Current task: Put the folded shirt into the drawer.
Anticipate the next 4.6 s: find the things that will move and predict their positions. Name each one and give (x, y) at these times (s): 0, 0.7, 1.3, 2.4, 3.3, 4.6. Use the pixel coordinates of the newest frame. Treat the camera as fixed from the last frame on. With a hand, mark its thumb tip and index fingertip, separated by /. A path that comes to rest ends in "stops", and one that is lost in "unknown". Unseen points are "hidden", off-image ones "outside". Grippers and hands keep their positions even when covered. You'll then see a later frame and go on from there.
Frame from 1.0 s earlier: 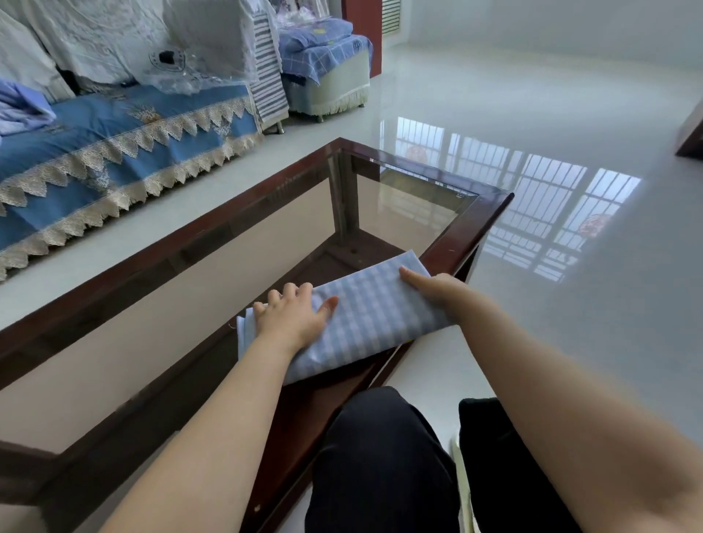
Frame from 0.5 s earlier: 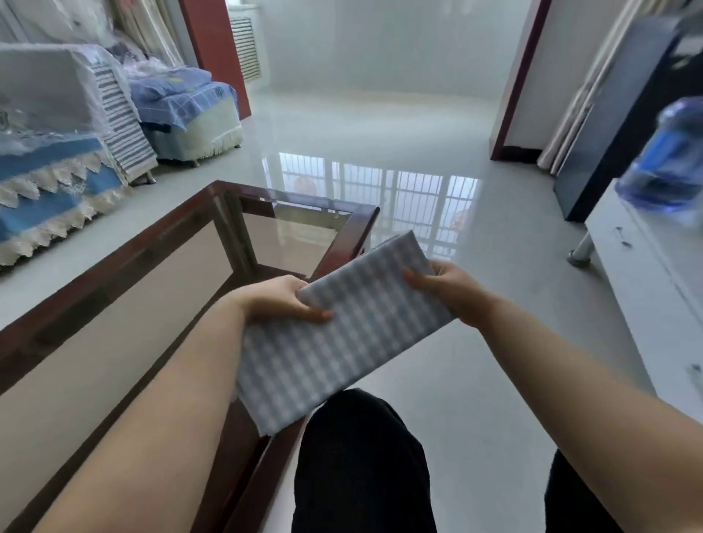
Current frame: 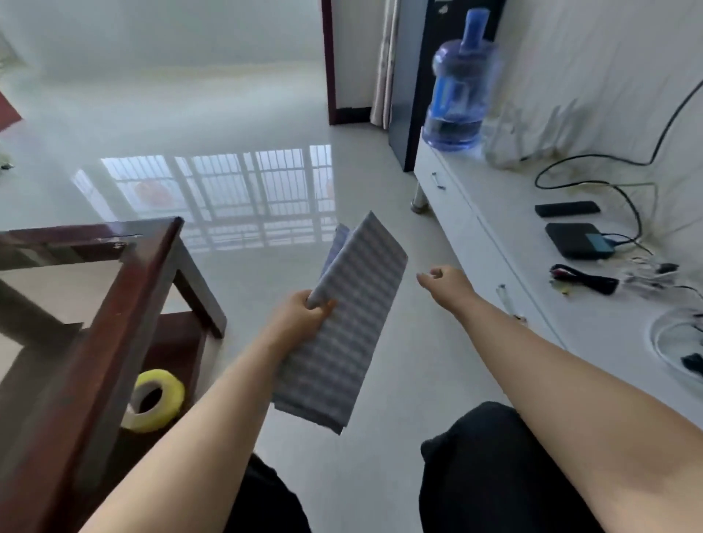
folded blue checkered shirt: (343, 324) (385, 296) (378, 287) (389, 278) (488, 313) (505, 312)
white drawer with metal handle: (514, 313) (500, 300) (493, 316) (471, 323) (464, 327) (470, 324)
left hand: (333, 301)/(330, 312) (375, 277)/(371, 293) (364, 272)/(365, 286) (373, 262)/(376, 271) (466, 320)/(469, 310) (421, 290)/(425, 300)
right hand: (417, 272)/(429, 270) (484, 310)/(491, 309) (463, 329)/(471, 333) (417, 337)/(422, 336) (513, 330)/(530, 312) (506, 302)/(497, 298)

